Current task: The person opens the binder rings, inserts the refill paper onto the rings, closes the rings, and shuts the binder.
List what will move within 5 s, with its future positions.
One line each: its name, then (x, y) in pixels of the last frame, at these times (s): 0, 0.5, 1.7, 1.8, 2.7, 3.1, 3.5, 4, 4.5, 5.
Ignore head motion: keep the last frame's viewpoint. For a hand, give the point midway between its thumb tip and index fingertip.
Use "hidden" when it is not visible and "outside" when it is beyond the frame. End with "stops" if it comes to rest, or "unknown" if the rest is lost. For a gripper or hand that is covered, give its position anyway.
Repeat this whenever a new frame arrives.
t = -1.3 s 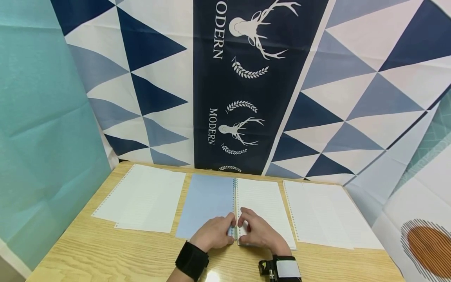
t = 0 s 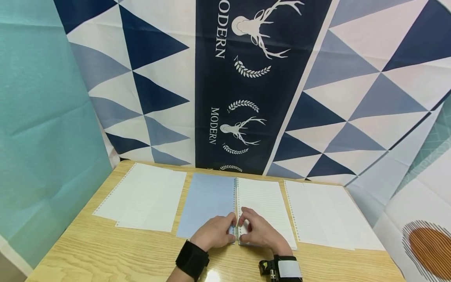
left hand: (243, 234) (243, 234) (243, 218) (244, 206) (243, 194) (243, 193) (243, 192) (243, 190) (242, 186) (242, 186)
right hand: (248, 234) (248, 236) (244, 216) (244, 204) (246, 191) (245, 192) (243, 190) (244, 186) stops

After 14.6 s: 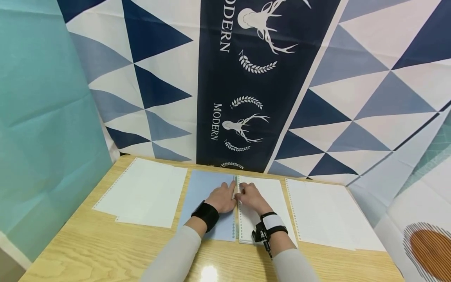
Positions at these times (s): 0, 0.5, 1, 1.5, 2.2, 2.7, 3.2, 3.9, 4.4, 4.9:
left hand: (243, 190) (243, 204) (242, 233) (245, 230) stops
right hand: (245, 191) (246, 204) (246, 222) (246, 226) (247, 234) stops

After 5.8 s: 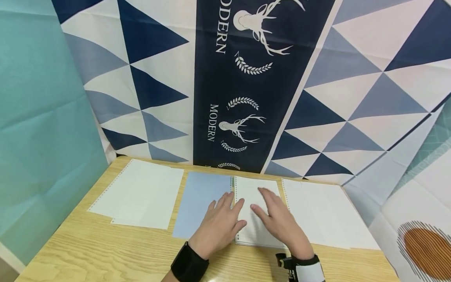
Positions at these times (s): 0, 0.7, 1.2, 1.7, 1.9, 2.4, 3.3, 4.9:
left hand: (252, 211) (243, 194) (253, 196) (282, 222) (284, 225) (284, 228) (298, 252) outside
right hand: (262, 196) (278, 186) (295, 182) (329, 183) (339, 185) (337, 186) (356, 212) (360, 242)

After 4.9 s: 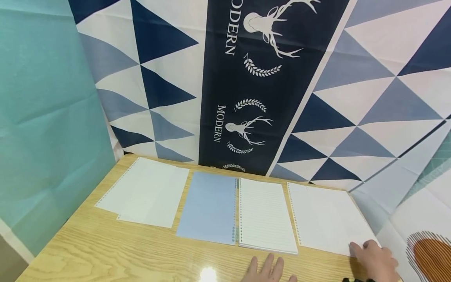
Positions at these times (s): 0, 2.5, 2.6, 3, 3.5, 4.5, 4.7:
white hole-punched refill paper: (336, 221) hidden hidden hidden (338, 216) (336, 203) (335, 201)

